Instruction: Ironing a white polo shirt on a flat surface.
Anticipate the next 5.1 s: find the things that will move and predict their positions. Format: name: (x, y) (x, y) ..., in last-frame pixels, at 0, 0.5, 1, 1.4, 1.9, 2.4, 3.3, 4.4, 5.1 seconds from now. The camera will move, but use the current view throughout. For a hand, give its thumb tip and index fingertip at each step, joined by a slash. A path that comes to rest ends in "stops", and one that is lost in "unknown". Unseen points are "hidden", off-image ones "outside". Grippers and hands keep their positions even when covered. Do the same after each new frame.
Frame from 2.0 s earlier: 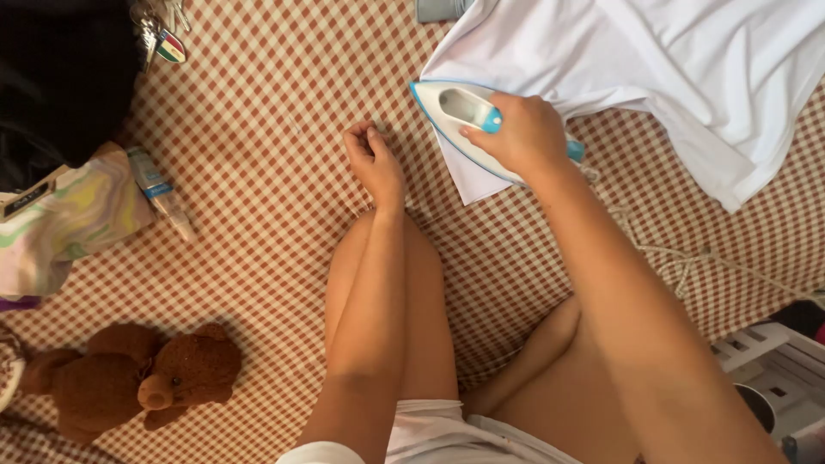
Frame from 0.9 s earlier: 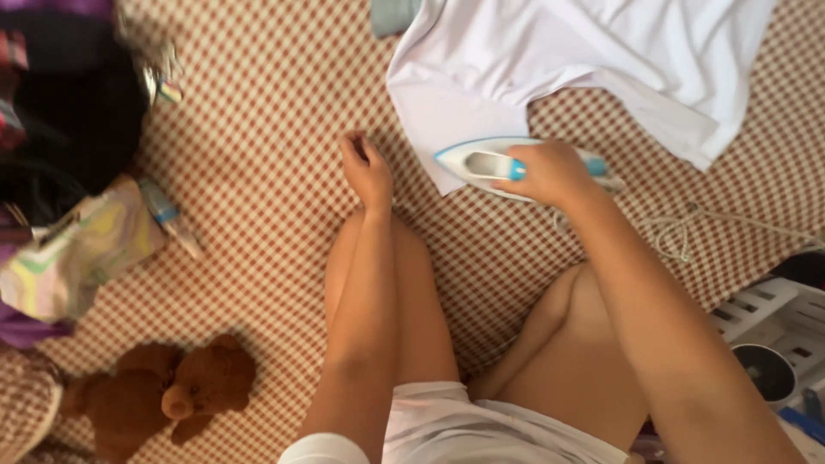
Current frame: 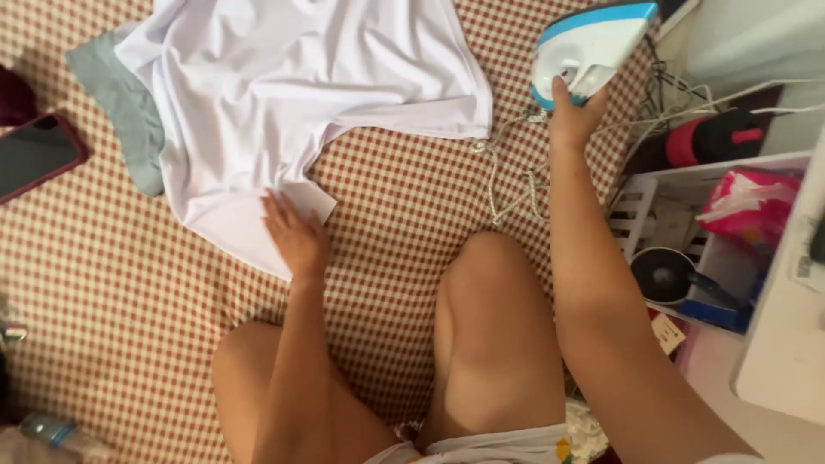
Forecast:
white and blue iron: (589, 54) (498, 147) stops
white polo shirt with grey collar: (309, 71) (309, 71) (309, 71) (309, 71) (353, 110) (347, 136) (378, 152) (361, 169) (340, 158)
left hand: (419, 172)/(406, 139) (305, 206)/(273, 180) (206, 240)/(170, 238) (220, 249)/(198, 258) (246, 272)/(248, 266) (231, 272)/(217, 281) (179, 183)/(172, 194) (155, 214)/(157, 213) (306, 267)/(296, 241)
right hand: (557, 78)/(599, 62) (333, 199)/(317, 173) (331, 224)/(322, 195) (369, 192)/(369, 179) (513, 149)/(510, 148) (522, 199)/(516, 196) (541, 110)/(549, 113) (556, 164)/(556, 162) (525, 195)/(540, 192)

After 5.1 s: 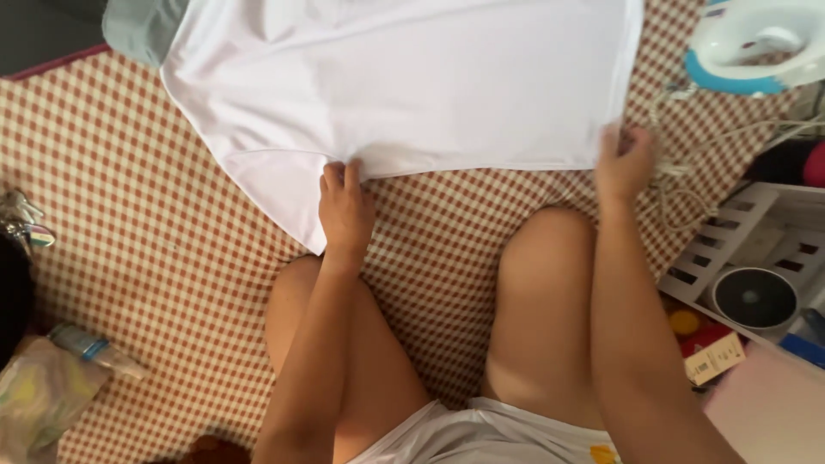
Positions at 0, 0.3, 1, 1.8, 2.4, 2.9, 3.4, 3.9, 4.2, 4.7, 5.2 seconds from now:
white polo shirt with grey collar: (412, 64) (418, 49) (420, 36) (380, 37) (371, 22) (395, 30) (395, 30) (395, 30) (400, 7) (391, 21) (391, 21)
left hand: (364, 191)/(357, 159) (356, 204)/(365, 172) (220, 103)/(223, 109) (191, 76)/(167, 62) (280, 96)/(239, 50) (282, 90)/(252, 44) (348, 79)/(334, 28) (369, 75)/(354, 26) (379, 43)/outside (441, 77)/(417, 29) (585, 151)/(596, 103)
right hand: (612, 132)/(630, 131) (608, 132)/(621, 136) (505, 111)/(518, 91) (247, 135)/(220, 57) unknown

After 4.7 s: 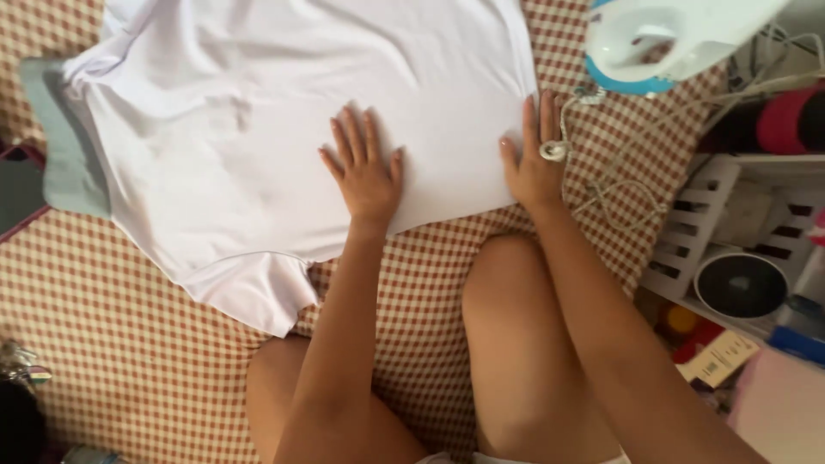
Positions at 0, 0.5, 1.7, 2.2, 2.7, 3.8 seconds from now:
white and blue iron: (670, 39) (670, 39) (422, 190) (424, 186) (417, 191) (338, 180)
left hand: (398, 147)/(367, 110) (552, 190)/(553, 144) (239, 241)/(236, 236) (237, 240)/(242, 239) (240, 239)/(246, 241) (256, 226)/(254, 232)
right hand: (505, 142)/(531, 99) (663, 106)/(732, 90) (405, 213)/(407, 179) (412, 215)/(416, 184) (406, 217)/(402, 183) (313, 195)/(322, 159)

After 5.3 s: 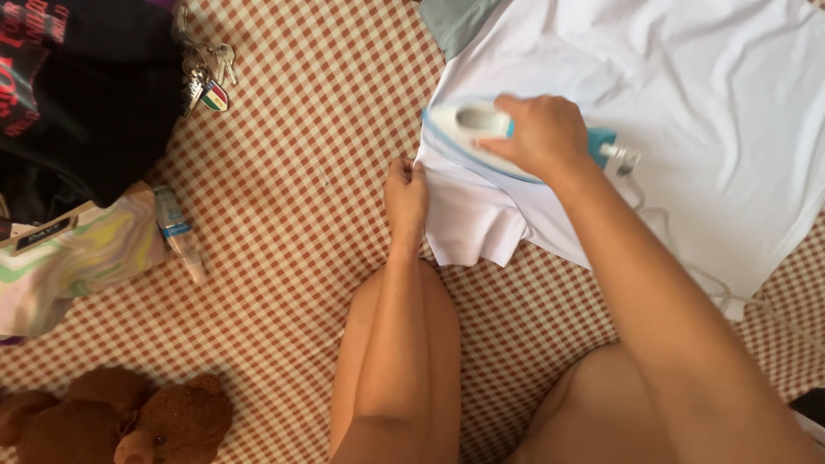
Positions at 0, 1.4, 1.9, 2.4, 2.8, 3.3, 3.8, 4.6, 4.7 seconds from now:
white and blue iron: (511, 140) (524, 132) (528, 129) (535, 115) (541, 131) (517, 59) (510, 59) (482, 134) (495, 161)
white polo shirt with grey collar: (638, 116) (638, 116) (649, 127) (657, 140) (674, 128) (662, 127) (652, 128) (673, 128) (673, 128)
left hand: (416, 161)/(418, 170) (420, 56)/(400, 60) (422, 29)/(406, 36) (419, 48)/(409, 62) outside outside outside (387, 141)/(386, 153) (384, 142)/(386, 151)
right hand: (473, 147)/(501, 118) (488, 117)/(525, 98) (485, 125)/(519, 103) (505, 109)/(544, 101) (511, 142)/(534, 95) (499, 49)/(538, 14) (495, 40)/(530, 13) (455, 121)/(472, 76) (464, 155)/(475, 110)

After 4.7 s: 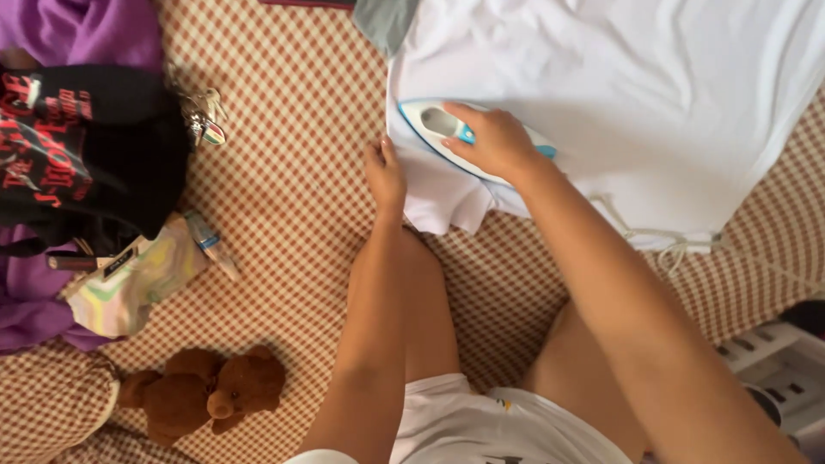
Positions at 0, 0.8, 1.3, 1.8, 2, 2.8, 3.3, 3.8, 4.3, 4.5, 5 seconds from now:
white and blue iron: (469, 142) (539, 193) (526, 89) (495, 73) (498, 65) (549, 106) (590, 167) (582, 186) (603, 186) (594, 183) (677, 202)
left hand: (385, 138)/(389, 143) (403, 167)/(399, 165) (406, 167)/(394, 164) (456, 151)/(426, 101) (455, 149)/(426, 98) (477, 153)/(465, 100) (481, 152)/(483, 98) (477, 202)/(467, 179) (455, 206)/(468, 191) (460, 200)/(469, 191) (459, 200)/(471, 189)
right hand: (444, 143)/(446, 103) (518, 195)/(521, 158) (513, 73)/(531, 38) (481, 45)/(501, 12) (472, 50)/(490, 14) (548, 73)/(575, 53) (573, 163)/(583, 126) (558, 202)/(546, 168) (572, 215)/(560, 176) (568, 207)/(556, 171) (656, 223)/(646, 185)

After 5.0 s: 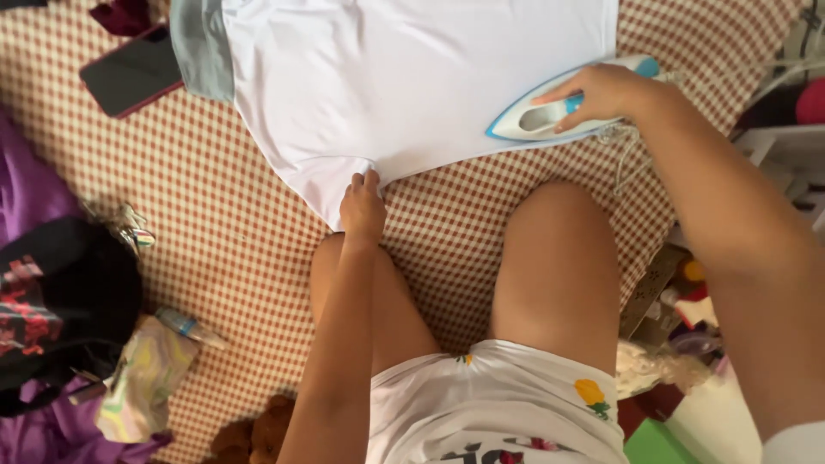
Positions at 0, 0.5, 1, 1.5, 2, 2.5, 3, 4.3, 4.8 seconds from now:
white and blue iron: (570, 106) (574, 103) (598, 118) (588, 75) (604, 76) (579, 38) (628, 101) (519, 107) (490, 114)
left hand: (371, 196)/(376, 181) (373, 178)/(373, 161) (493, 183)/(501, 157) (489, 137)/(484, 104) (465, 125)/(453, 93) (443, 114)/(426, 88) (450, 165)/(436, 144) (433, 161)/(431, 159) (394, 140)/(354, 106)
right hand: (559, 135)/(535, 103) (559, 130)/(538, 96) (579, 125)/(581, 86) (573, 60)/(591, 28) (581, 78)/(593, 38) (559, 18)/outside (611, 128)/(598, 93) (502, 134)/(481, 104) (468, 134)/(452, 102)

